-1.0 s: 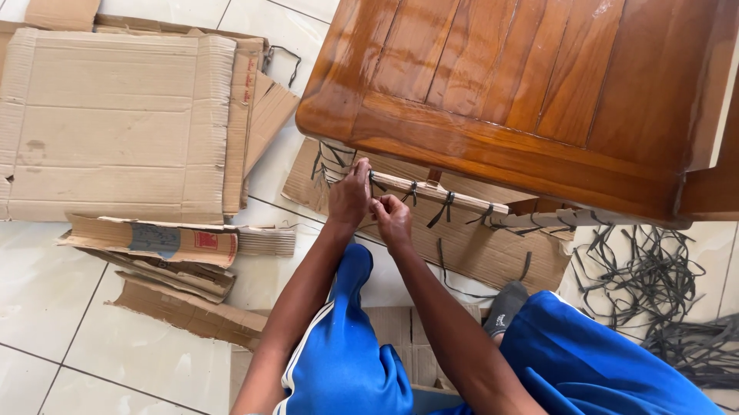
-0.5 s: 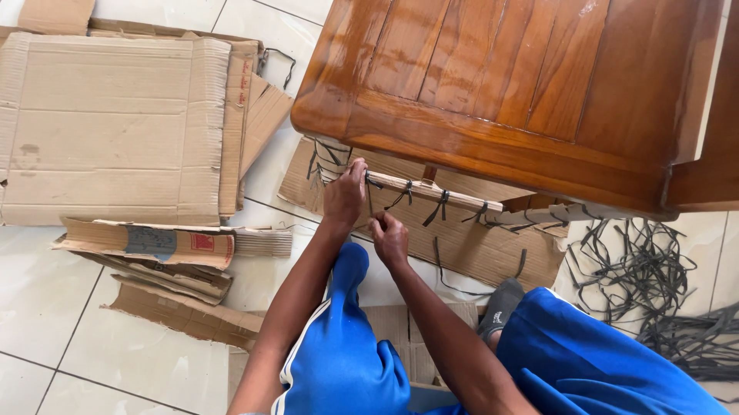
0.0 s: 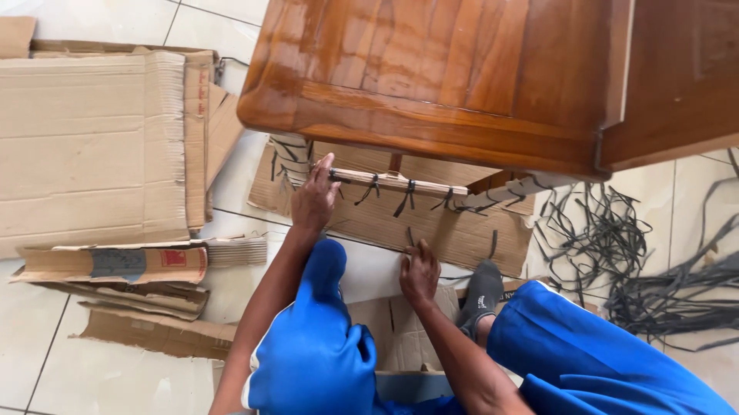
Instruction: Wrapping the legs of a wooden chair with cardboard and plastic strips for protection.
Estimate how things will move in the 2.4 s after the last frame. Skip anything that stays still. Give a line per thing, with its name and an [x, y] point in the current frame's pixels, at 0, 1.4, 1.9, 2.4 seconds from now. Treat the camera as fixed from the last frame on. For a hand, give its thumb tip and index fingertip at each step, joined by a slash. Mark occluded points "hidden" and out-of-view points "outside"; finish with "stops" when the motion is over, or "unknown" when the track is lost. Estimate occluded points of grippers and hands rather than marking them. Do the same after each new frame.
thin curved black plastic strip: [420, 265] [436, 252] [441, 248] [447, 257]
right hand: [404, 257]/[407, 249] [421, 268]/[419, 257] [431, 265]/[426, 253] [426, 269]/[426, 266]

